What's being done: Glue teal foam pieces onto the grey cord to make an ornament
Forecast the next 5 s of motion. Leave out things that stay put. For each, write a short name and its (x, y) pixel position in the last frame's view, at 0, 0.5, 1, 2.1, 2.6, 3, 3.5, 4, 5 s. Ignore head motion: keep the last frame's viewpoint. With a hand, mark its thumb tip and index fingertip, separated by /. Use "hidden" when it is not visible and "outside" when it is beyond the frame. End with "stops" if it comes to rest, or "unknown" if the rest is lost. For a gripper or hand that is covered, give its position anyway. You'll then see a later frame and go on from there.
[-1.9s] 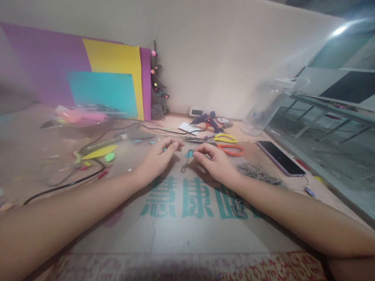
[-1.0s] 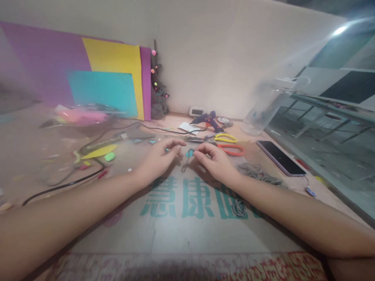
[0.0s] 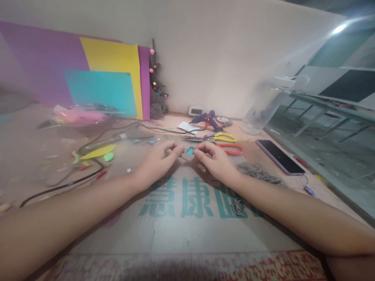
left hand: (183, 147)/(182, 156) (186, 154)/(183, 159) (185, 150)/(181, 157) (186, 154)/(183, 159) (187, 155)/(183, 160) (188, 158)/(186, 163) (186, 152)/(183, 158) (187, 154)/(186, 160) (186, 150)/(184, 156)
right hand: (194, 151)/(196, 155) (196, 149)/(196, 157) (198, 146)/(198, 150) (201, 153)/(199, 151) (199, 147)/(195, 151) (202, 153)/(199, 148) (198, 146)/(194, 146) (193, 152)/(195, 155) (192, 154)/(196, 157)

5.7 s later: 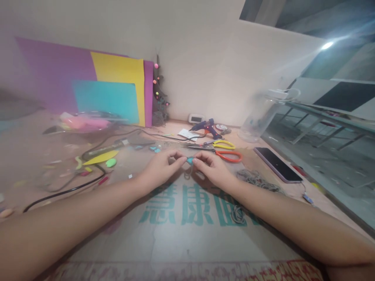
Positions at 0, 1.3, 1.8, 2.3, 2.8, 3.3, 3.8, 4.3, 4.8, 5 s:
scissors with yellow and orange handles: (213, 149) (213, 149) (213, 149) (213, 149) (213, 149) (213, 149) (213, 149) (219, 146) (216, 160) (214, 161)
right hand: (192, 160)/(194, 164) (192, 159)/(195, 164) (191, 162)/(194, 167) (191, 163)/(193, 168) (192, 161)/(194, 166) (218, 142)/(211, 138) (224, 153)/(212, 146) (218, 156)/(215, 142) (212, 171)/(213, 155) (210, 174)/(211, 158)

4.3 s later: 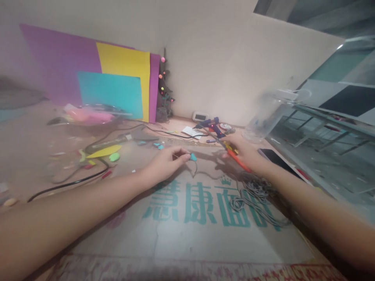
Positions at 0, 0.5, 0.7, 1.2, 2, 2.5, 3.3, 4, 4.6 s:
scissors with yellow and orange handles: (226, 145) (223, 160) (221, 161) (221, 162) (221, 161) (222, 160) (221, 162) (221, 163) (218, 153)
right hand: (222, 155)/(220, 141) (216, 170)/(218, 154) (214, 173)/(216, 157) (214, 173)/(216, 158) (214, 171)/(219, 162) (214, 169)/(218, 158) (214, 170)/(217, 159) (213, 171)/(220, 165) (220, 160)/(218, 146)

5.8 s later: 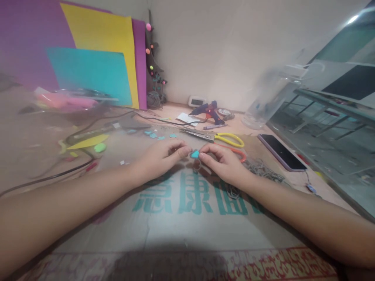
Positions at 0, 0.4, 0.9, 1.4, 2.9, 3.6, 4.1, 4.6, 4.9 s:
teal foam ornament on grey cord: (195, 155) (194, 153) (195, 150) (190, 145) (187, 139) stops
dark blue hot glue gun: (207, 109) (207, 109) (207, 109) (207, 109) (231, 141) (221, 152) stops
left hand: (191, 150)/(190, 157) (191, 154)/(187, 160) (190, 151)/(186, 157) (188, 146)/(183, 153) (183, 141)/(179, 147) stops
right hand: (198, 154)/(200, 161) (198, 156)/(197, 154) (196, 163)/(191, 147) (227, 128)/(225, 127) (218, 145)/(219, 145) (210, 158)/(215, 159) stops

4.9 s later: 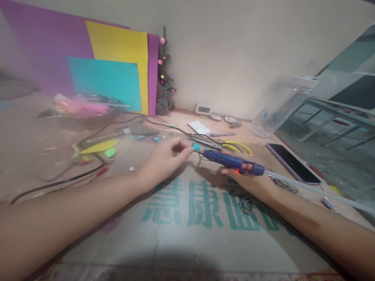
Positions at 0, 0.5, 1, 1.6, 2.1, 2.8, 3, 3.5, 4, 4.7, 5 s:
teal foam ornament on grey cord: (196, 147) (196, 147) (195, 147) (198, 153) (201, 157) (198, 151) (197, 150) (198, 150) (198, 155) (200, 157) (200, 158)
dark blue hot glue gun: (233, 162) (233, 162) (232, 165) (264, 117) (236, 117) (218, 118) stops
left hand: (193, 149)/(188, 155) (193, 149)/(188, 155) (193, 149)/(188, 155) (195, 154)/(191, 160) (196, 157)/(193, 163) (195, 152)/(191, 158) (195, 152)/(190, 158) (194, 152)/(190, 158) (194, 156)/(190, 162) (196, 158)/(192, 163) (196, 159)/(192, 164)
right hand: (218, 168)/(226, 168) (218, 168)/(227, 169) (216, 170)/(226, 169) (250, 127)/(240, 134) unknown

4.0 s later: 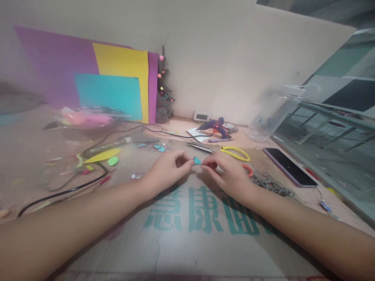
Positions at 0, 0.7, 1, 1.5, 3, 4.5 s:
left hand: (192, 162)/(190, 168) (194, 164)/(191, 169) (195, 165)/(191, 170) (198, 167)/(196, 170) (196, 171)/(193, 172) (192, 175)/(195, 173)
right hand: (203, 167)/(205, 169) (203, 165)/(200, 159) (202, 167)/(201, 167) (204, 164)/(205, 169) (201, 165)/(202, 171) (207, 161)/(204, 164)

